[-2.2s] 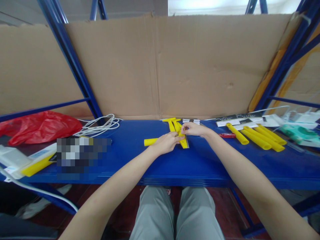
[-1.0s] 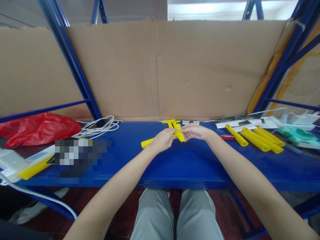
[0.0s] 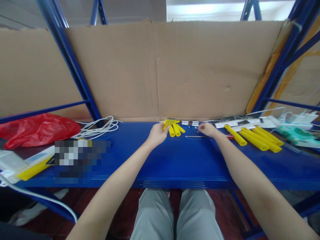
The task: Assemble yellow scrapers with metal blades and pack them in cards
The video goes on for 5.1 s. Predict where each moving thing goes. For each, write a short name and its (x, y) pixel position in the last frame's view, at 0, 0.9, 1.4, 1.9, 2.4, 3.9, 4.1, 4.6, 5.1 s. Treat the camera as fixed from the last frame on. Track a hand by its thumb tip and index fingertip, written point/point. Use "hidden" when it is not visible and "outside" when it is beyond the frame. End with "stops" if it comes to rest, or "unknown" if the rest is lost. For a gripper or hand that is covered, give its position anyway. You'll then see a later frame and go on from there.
yellow scraper with metal blade: (163, 129) (160, 145) stops
red-handled screwdriver: (211, 137) (211, 137) (211, 137) (211, 137) (211, 137) (211, 137) (211, 137) (213, 137) (209, 123)
left hand: (169, 127)/(171, 126) (168, 133)/(168, 132) (170, 134)/(170, 132) (171, 134)/(171, 132) (171, 134)/(171, 133) (169, 132)/(169, 130) stops
right hand: (201, 129)/(198, 131) (199, 131)/(197, 132) (175, 129)/(176, 131) (173, 130)/(175, 131) (173, 131)/(175, 131) (197, 126)/(197, 127) (215, 138)/(217, 138) (217, 138)/(215, 139) (212, 124)/(210, 124)

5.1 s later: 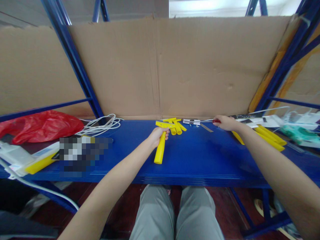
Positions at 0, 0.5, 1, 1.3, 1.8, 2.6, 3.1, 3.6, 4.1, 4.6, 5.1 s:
yellow scraper with metal blade: (162, 142) (161, 141) (161, 141) (160, 141) (161, 142) (161, 142) (161, 142) (161, 142) (159, 142) (155, 142) (155, 142)
red-handled screwdriver: (211, 121) (204, 118) (203, 117) (199, 122) (198, 122) (198, 122) (199, 122) (197, 123) (196, 125) (192, 129) (191, 129)
left hand: (169, 130)/(169, 127) (168, 129)/(168, 127) (168, 129)/(167, 128) (167, 130)/(166, 128) (168, 129)/(168, 129) (169, 129)/(167, 129) (169, 129)/(167, 129) (168, 129)/(167, 130) (166, 131)/(166, 134) (162, 131)/(163, 133) (162, 130)/(163, 133)
right hand: (213, 123)/(212, 122) (204, 122)/(207, 122) (207, 119)/(206, 118) (204, 121)/(202, 121) (204, 121)/(201, 121) (203, 121)/(200, 121) (204, 121)/(201, 121) (203, 121)/(200, 121) (201, 124)/(199, 123) (197, 129)/(198, 127) (196, 131)/(198, 133)

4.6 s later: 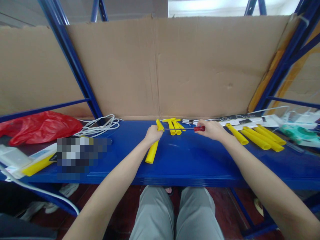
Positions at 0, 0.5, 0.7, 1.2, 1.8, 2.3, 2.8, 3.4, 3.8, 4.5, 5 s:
right hand: (196, 130)/(198, 127) (195, 131)/(197, 133) (195, 133)/(197, 129) (194, 133)/(197, 130) (196, 129)/(196, 129) (196, 128)/(196, 129) (197, 131)/(198, 130) (195, 128)/(196, 128) (193, 133)/(196, 135) stops

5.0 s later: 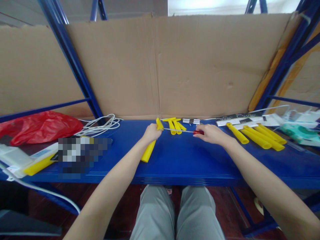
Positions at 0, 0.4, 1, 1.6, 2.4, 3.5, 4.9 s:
right hand: (195, 134)/(199, 135) (194, 135)/(197, 138) (193, 137)/(200, 140) (192, 131)/(192, 132) stops

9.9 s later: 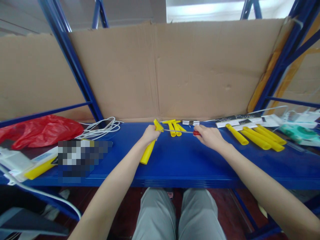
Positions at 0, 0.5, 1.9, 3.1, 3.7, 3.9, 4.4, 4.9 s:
yellow scraper with metal blade: (151, 143) (152, 144) (159, 144) (160, 147) (158, 144) (157, 142) stops
red-handled screwdriver: (190, 132) (191, 133) (183, 139) stops
left hand: (159, 133)/(161, 135) (161, 133)/(162, 135) (170, 131)/(167, 134) (170, 134)/(169, 138) (170, 129)/(166, 132) (171, 126)/(165, 132) (172, 123)/(164, 134) (172, 125)/(164, 137)
right hand: (196, 133)/(196, 131) (198, 135)/(197, 133) (181, 133)/(181, 133) (175, 132)/(172, 134) (176, 128)/(175, 131) (177, 125)/(177, 128) (178, 122)/(177, 125) (176, 124)/(174, 127)

